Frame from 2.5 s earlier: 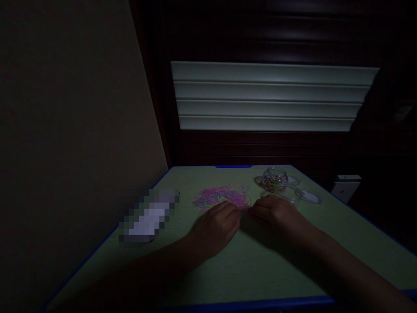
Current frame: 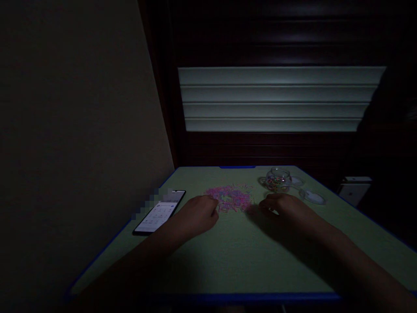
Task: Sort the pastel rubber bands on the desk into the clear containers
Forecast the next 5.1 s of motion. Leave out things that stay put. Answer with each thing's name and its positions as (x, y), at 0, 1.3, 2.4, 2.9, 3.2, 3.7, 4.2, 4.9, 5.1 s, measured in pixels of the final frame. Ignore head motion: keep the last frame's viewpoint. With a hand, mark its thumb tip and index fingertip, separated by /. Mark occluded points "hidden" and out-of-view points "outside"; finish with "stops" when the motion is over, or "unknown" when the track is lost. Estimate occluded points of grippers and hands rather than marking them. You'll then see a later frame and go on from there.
small pink rubber band: hidden hidden hidden hidden (239, 211) (245, 211) (246, 212) (249, 210) (259, 201)
left hand: (213, 211)/(212, 214) (212, 210)/(215, 212) (209, 209)/(212, 213) (229, 206)/(231, 209) (238, 213)/(240, 216) (240, 219)/(240, 222) stops
right hand: (263, 210)/(264, 216) (263, 211)/(265, 218) (261, 211)/(265, 218) (258, 212)/(263, 219) (259, 209)/(257, 214) (253, 217)/(249, 218) (252, 221)/(253, 223) (259, 212)/(259, 218) (265, 201)/(262, 206)

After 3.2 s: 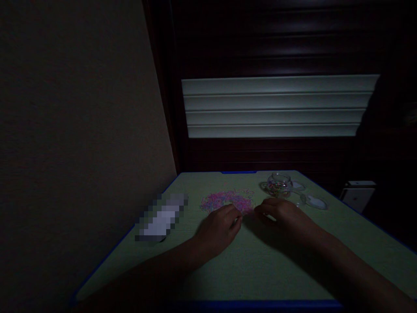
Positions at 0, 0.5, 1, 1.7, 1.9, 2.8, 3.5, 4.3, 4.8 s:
small pink rubber band: (241, 217) (247, 216) (248, 218) (251, 215) (261, 206) (293, 192) hidden hidden hidden
left hand: (240, 219)/(242, 222) (242, 225)/(243, 227) (242, 227)/(242, 229) (244, 226)/(242, 230) (242, 225)/(241, 229) (240, 225)/(240, 228) (236, 219)/(235, 222) (214, 220)/(213, 221) (214, 214)/(212, 223)
right hand: (261, 214)/(260, 220) (255, 222)/(252, 223) (255, 226)/(255, 228) (262, 218)/(261, 224) (268, 206)/(265, 211) (299, 197)/(299, 201) (262, 218)/(263, 225) (265, 215)/(265, 222) (264, 215)/(265, 222)

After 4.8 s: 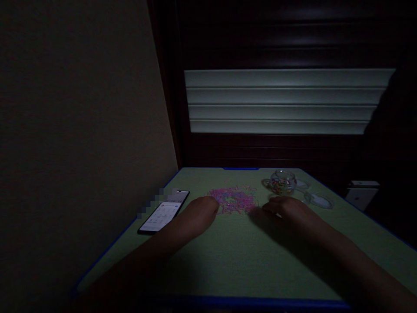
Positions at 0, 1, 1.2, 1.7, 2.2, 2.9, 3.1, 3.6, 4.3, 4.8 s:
small pink rubber band: hidden (245, 210) (250, 210) (251, 211) (252, 211) (284, 189) (296, 189) (297, 192) hidden hidden
left hand: (215, 210)/(214, 219) (240, 216)/(244, 216) (241, 218)/(246, 218) (240, 218)/(246, 219) (242, 219)/(247, 218) (239, 218)/(244, 219) (240, 218)/(244, 219) (239, 217)/(244, 218) (213, 197)/(213, 203) (211, 210)/(208, 213)
right hand: (267, 213)/(267, 219) (261, 215)/(255, 213) (261, 216)/(254, 216) (260, 218)/(253, 217) (261, 217)/(257, 220) (294, 196)/(286, 193) (305, 195)/(300, 197) (307, 196)/(303, 200) (291, 192)/(290, 194) (279, 197)/(275, 199)

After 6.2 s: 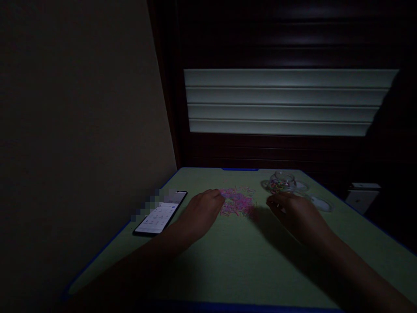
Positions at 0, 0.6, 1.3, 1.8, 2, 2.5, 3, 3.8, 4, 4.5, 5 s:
small pink rubber band: hidden (243, 214) (247, 214) (249, 215) (249, 215) (261, 206) (287, 191) (297, 193) (297, 193) (295, 192) hidden
left hand: (221, 203)/(224, 206) (239, 218)/(241, 219) (241, 220)/(242, 223) (243, 222)/(242, 225) (243, 222)/(243, 224) (242, 223)/(241, 226) (242, 223)/(240, 227) stops
right hand: (274, 205)/(273, 212) (262, 212)/(259, 217) (257, 225)/(255, 225) (260, 222)/(256, 226) (261, 221)/(258, 226) (268, 209)/(264, 212) (293, 196)/(289, 197) (304, 196)/(301, 200) (303, 197)/(300, 200) (301, 195)/(297, 199) (263, 219)/(262, 226)

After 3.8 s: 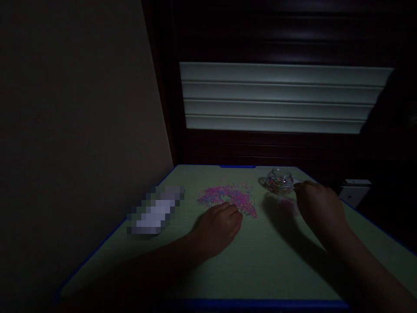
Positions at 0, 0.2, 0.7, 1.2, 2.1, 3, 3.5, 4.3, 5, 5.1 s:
left hand: (239, 220)/(237, 224) (240, 220)/(238, 224) (241, 220)/(238, 225) (240, 221)/(236, 225) (216, 205)/(217, 209) (222, 213)/(224, 216) (222, 212)/(224, 215) (221, 214)/(226, 215) (224, 211)/(225, 214) (226, 211)/(226, 214)
right hand: (301, 192)/(298, 196) (300, 193)/(298, 196) (298, 192)/(295, 195) (261, 216)/(260, 222) (260, 219)/(261, 227) stops

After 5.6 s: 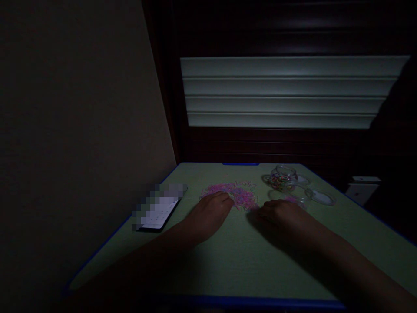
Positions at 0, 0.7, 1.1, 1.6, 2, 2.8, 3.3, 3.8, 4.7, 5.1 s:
small pastel rubber band: hidden (238, 206) (244, 210) (244, 211) (247, 208) (266, 194) (298, 185) (296, 189) hidden hidden
left hand: (230, 207)/(230, 210) (235, 210)/(240, 209) (241, 210)/(244, 210) (241, 211)/(244, 211) (242, 210)/(243, 211) (240, 211)/(241, 213) (241, 211)/(241, 213) (241, 212)/(241, 214) (240, 210)/(241, 212) (223, 201)/(226, 206)
right hand: (260, 219)/(263, 225) (256, 218)/(259, 223) (248, 224)/(253, 222) (252, 222)/(251, 223) (260, 214)/(254, 214) (272, 198)/(267, 199) (306, 189)/(301, 191) (305, 192)/(301, 196) (276, 197)/(272, 199) (274, 203)/(270, 209)

